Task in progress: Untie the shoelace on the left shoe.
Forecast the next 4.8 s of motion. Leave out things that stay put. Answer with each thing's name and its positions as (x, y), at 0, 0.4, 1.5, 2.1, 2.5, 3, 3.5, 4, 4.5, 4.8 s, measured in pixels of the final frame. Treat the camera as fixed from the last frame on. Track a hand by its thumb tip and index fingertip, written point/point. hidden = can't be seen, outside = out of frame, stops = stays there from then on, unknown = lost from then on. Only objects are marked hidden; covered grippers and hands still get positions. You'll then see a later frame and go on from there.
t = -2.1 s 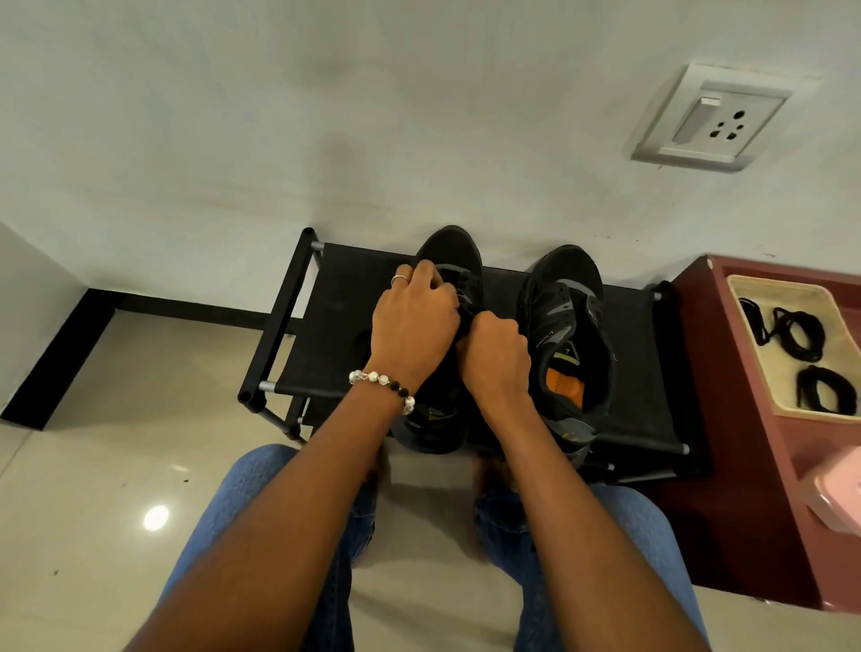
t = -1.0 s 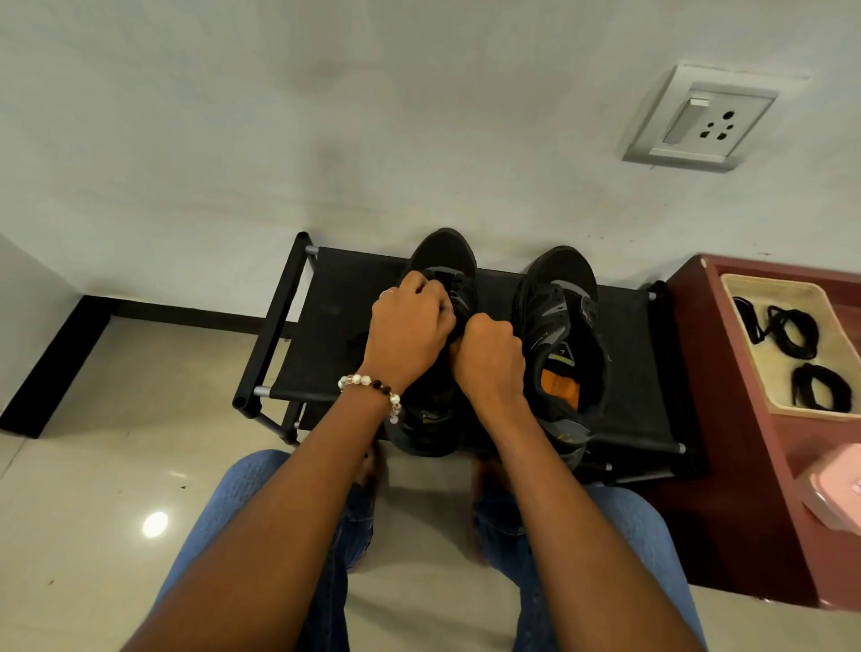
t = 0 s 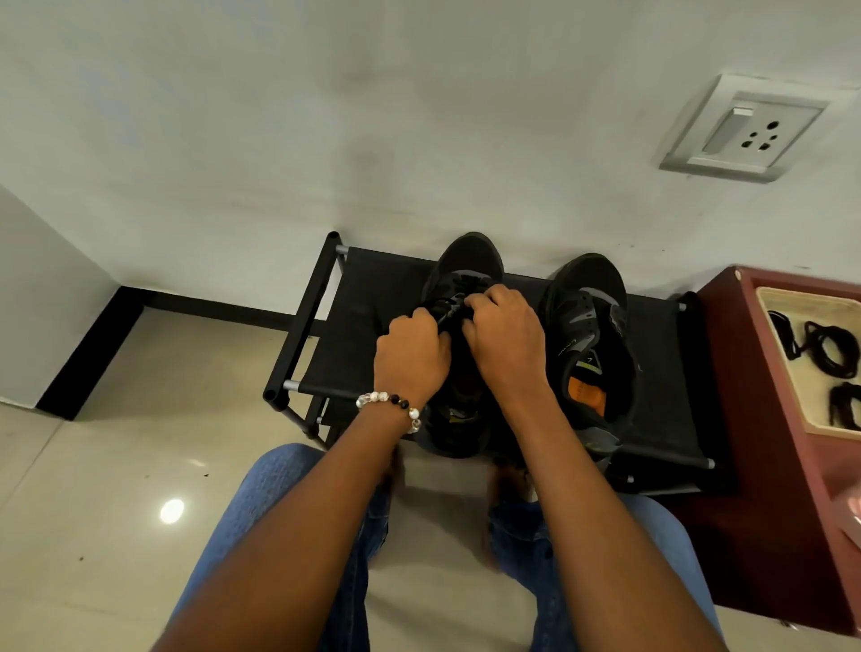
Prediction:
black shoelace: (460, 301) (468, 301) (483, 289) (501, 272) (469, 301) (530, 272) (460, 304) (496, 288) (462, 303) (500, 290)
right hand: (474, 313)/(473, 299) (482, 290)/(482, 301) (497, 272)/(495, 277) (523, 264)/(515, 260) (463, 307)/(463, 291) (549, 251)/(539, 253) (461, 301)/(466, 307) (514, 265)/(509, 270) (465, 302)/(472, 295) (510, 279)/(506, 297)

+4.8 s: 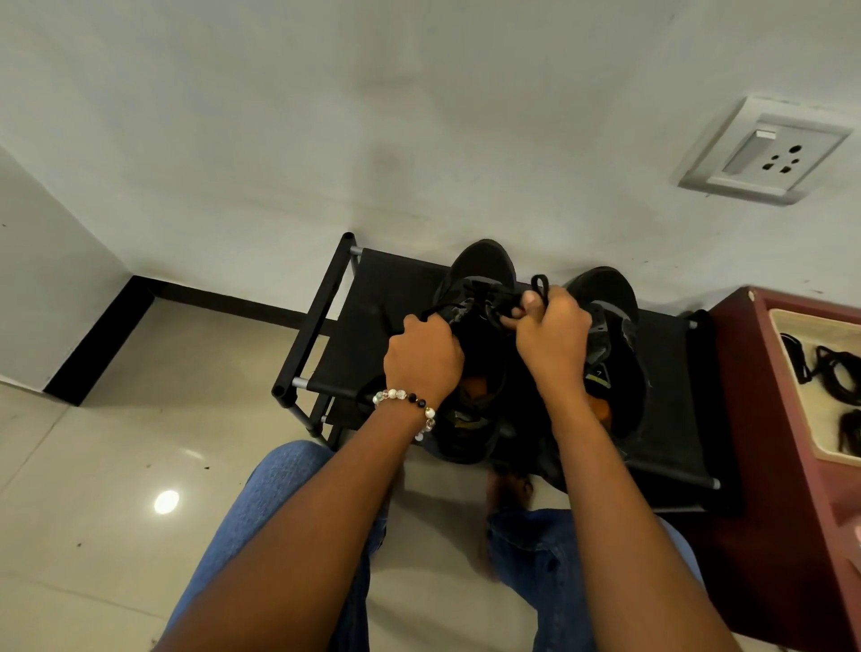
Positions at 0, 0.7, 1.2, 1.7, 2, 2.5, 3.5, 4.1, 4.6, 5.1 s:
black shoelace: (514, 298) (483, 293) (490, 300) (466, 300) (485, 298) (463, 294) (439, 277) (487, 304) (419, 287) (488, 301)
left hand: (449, 328)/(433, 327) (479, 290)/(477, 274) (490, 304)/(483, 298) (461, 288)/(461, 292) (490, 312)/(490, 278) (451, 276)/(451, 281) (435, 251)/(432, 264) (482, 306)/(480, 308) (395, 230)/(397, 234) (490, 301)/(484, 299)
right hand: (525, 289)/(519, 306) (484, 338)/(509, 325) (512, 338)/(512, 342) (508, 329)/(513, 338) (501, 330)/(512, 334) (505, 332)/(511, 340) stops

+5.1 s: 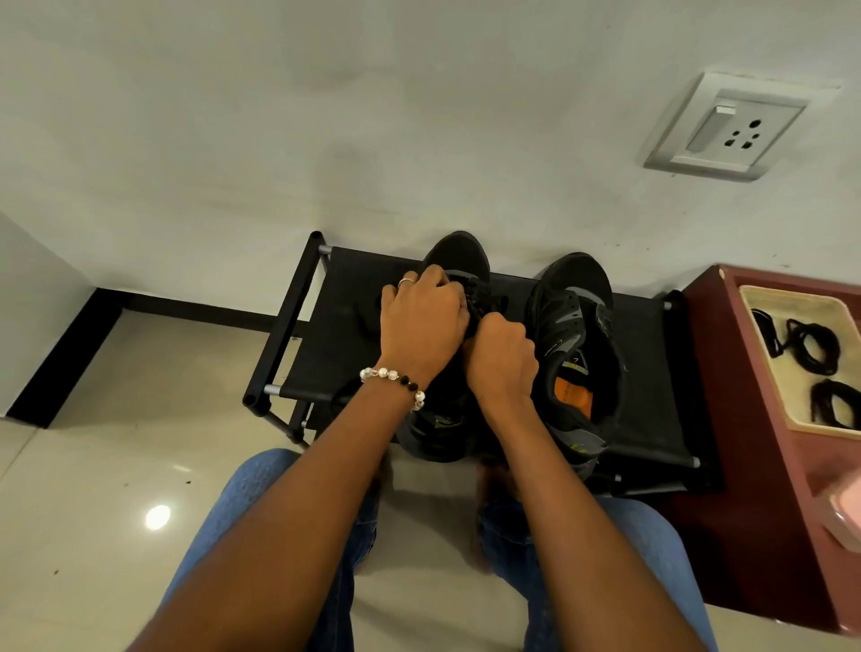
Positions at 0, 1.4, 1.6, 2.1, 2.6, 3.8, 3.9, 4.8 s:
black shoelace: (460, 294) (437, 289) (413, 284) (449, 300) (454, 290) (475, 290) (447, 299) (447, 299)
left hand: (461, 294)/(456, 292) (427, 270)/(432, 287) (391, 272)/(393, 291) (438, 345)/(415, 324) (426, 322)/(407, 312) stops
right hand: (481, 328)/(487, 332) (479, 326)/(487, 336) (479, 327)/(486, 340) (466, 314)/(458, 290) (471, 284)/(473, 293) (494, 258)/(489, 259) (449, 296)/(449, 292) (447, 306)/(452, 291)

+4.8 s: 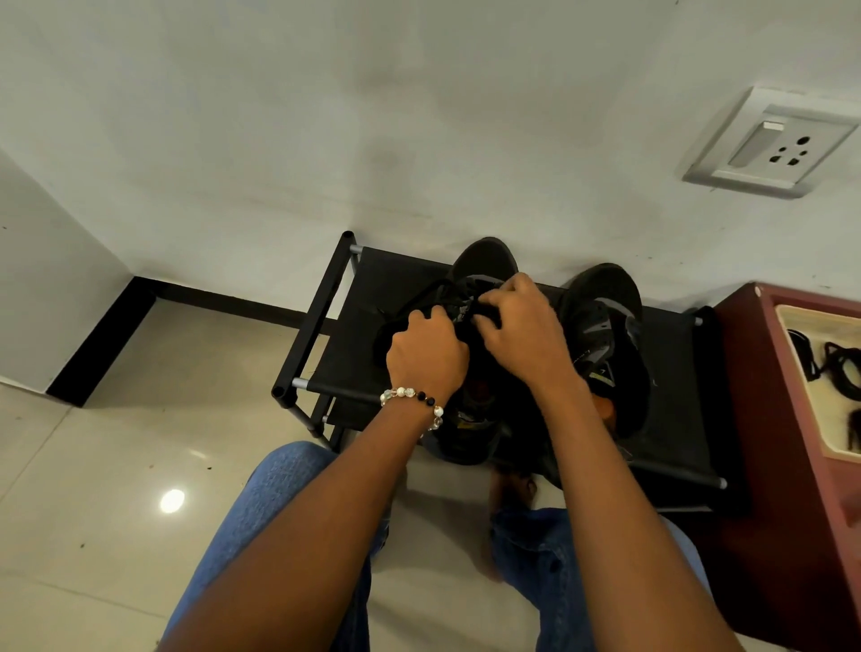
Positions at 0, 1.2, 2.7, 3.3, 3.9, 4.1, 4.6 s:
black shoelace: (476, 304) (511, 280) (469, 299) (468, 292) (503, 291) (541, 286) (488, 298)
left hand: (453, 329)/(438, 319) (451, 329)/(439, 307) (403, 302)/(411, 287) (412, 299)/(411, 300) (460, 344)/(451, 313) (450, 340)/(442, 322) (458, 331)/(446, 324)
right hand: (476, 311)/(481, 296) (514, 279)/(508, 271) (505, 312)/(515, 311) (490, 311)/(496, 299) (509, 292)/(515, 295) (571, 279)/(559, 287) (479, 304)/(495, 283)

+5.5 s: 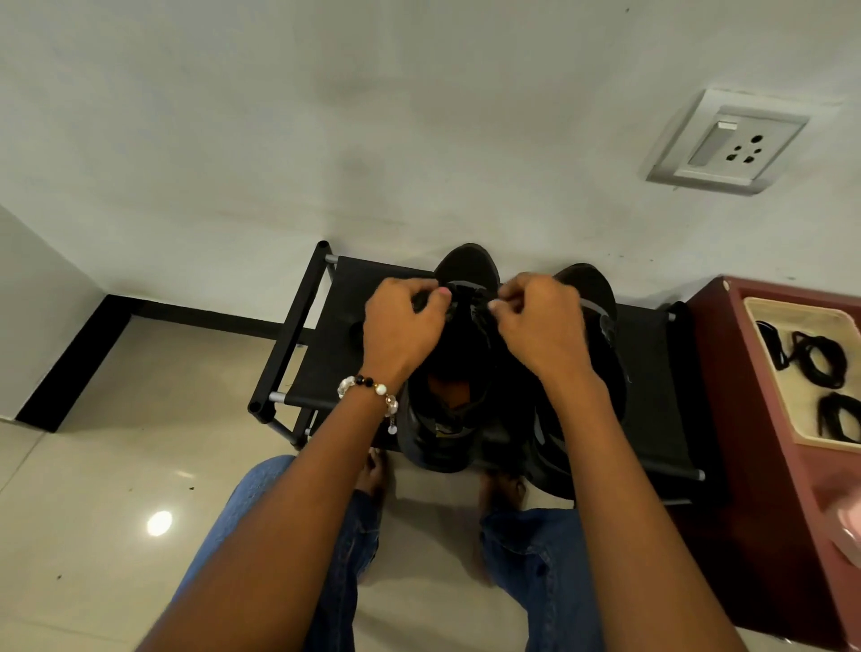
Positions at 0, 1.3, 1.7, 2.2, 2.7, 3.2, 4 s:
black shoelace: (467, 300) (472, 305) (463, 302) (465, 296) (451, 293) (464, 296) (429, 287)
left hand: (445, 286)/(439, 280) (469, 316)/(471, 296) (462, 293)/(467, 302) (465, 295)/(468, 285) (449, 271)/(456, 287) (468, 297)/(468, 290) (416, 238)/(424, 241)
right hand: (492, 299)/(503, 292) (479, 331)/(492, 338) (484, 330)/(496, 336) (486, 334)/(498, 332) stops

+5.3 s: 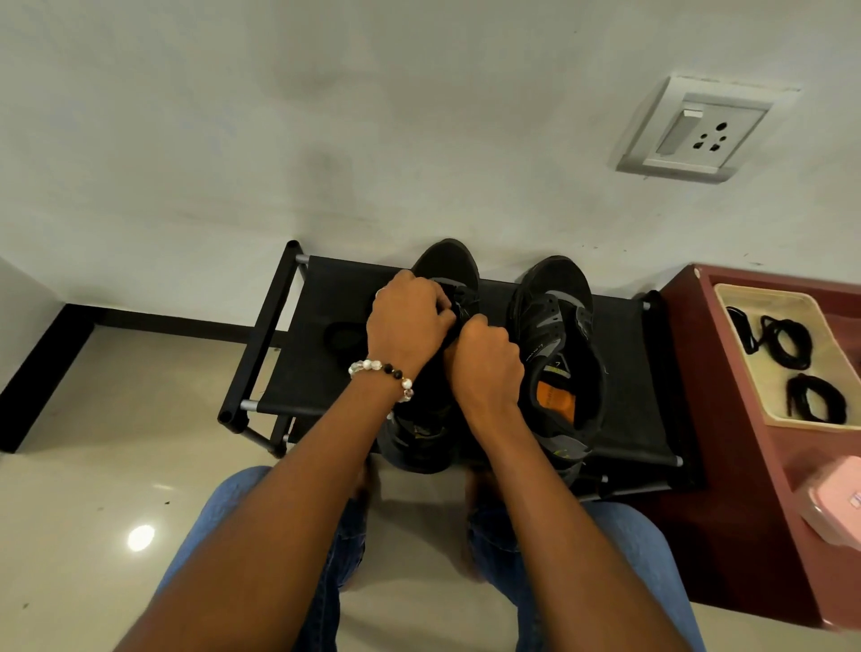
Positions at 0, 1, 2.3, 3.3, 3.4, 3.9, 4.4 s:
black shoelace: (445, 304) (434, 304) (449, 292) (472, 291) (459, 286) (465, 273) (431, 299)
left hand: (447, 300)/(446, 296) (422, 361)/(410, 325) (406, 335)/(395, 299) stops
right hand: (470, 329)/(477, 326) (449, 318)/(448, 301) (464, 274)/(450, 281) (517, 235)/(511, 244) (463, 259)/(460, 262) (470, 258)/(458, 253) (435, 299)/(449, 301)

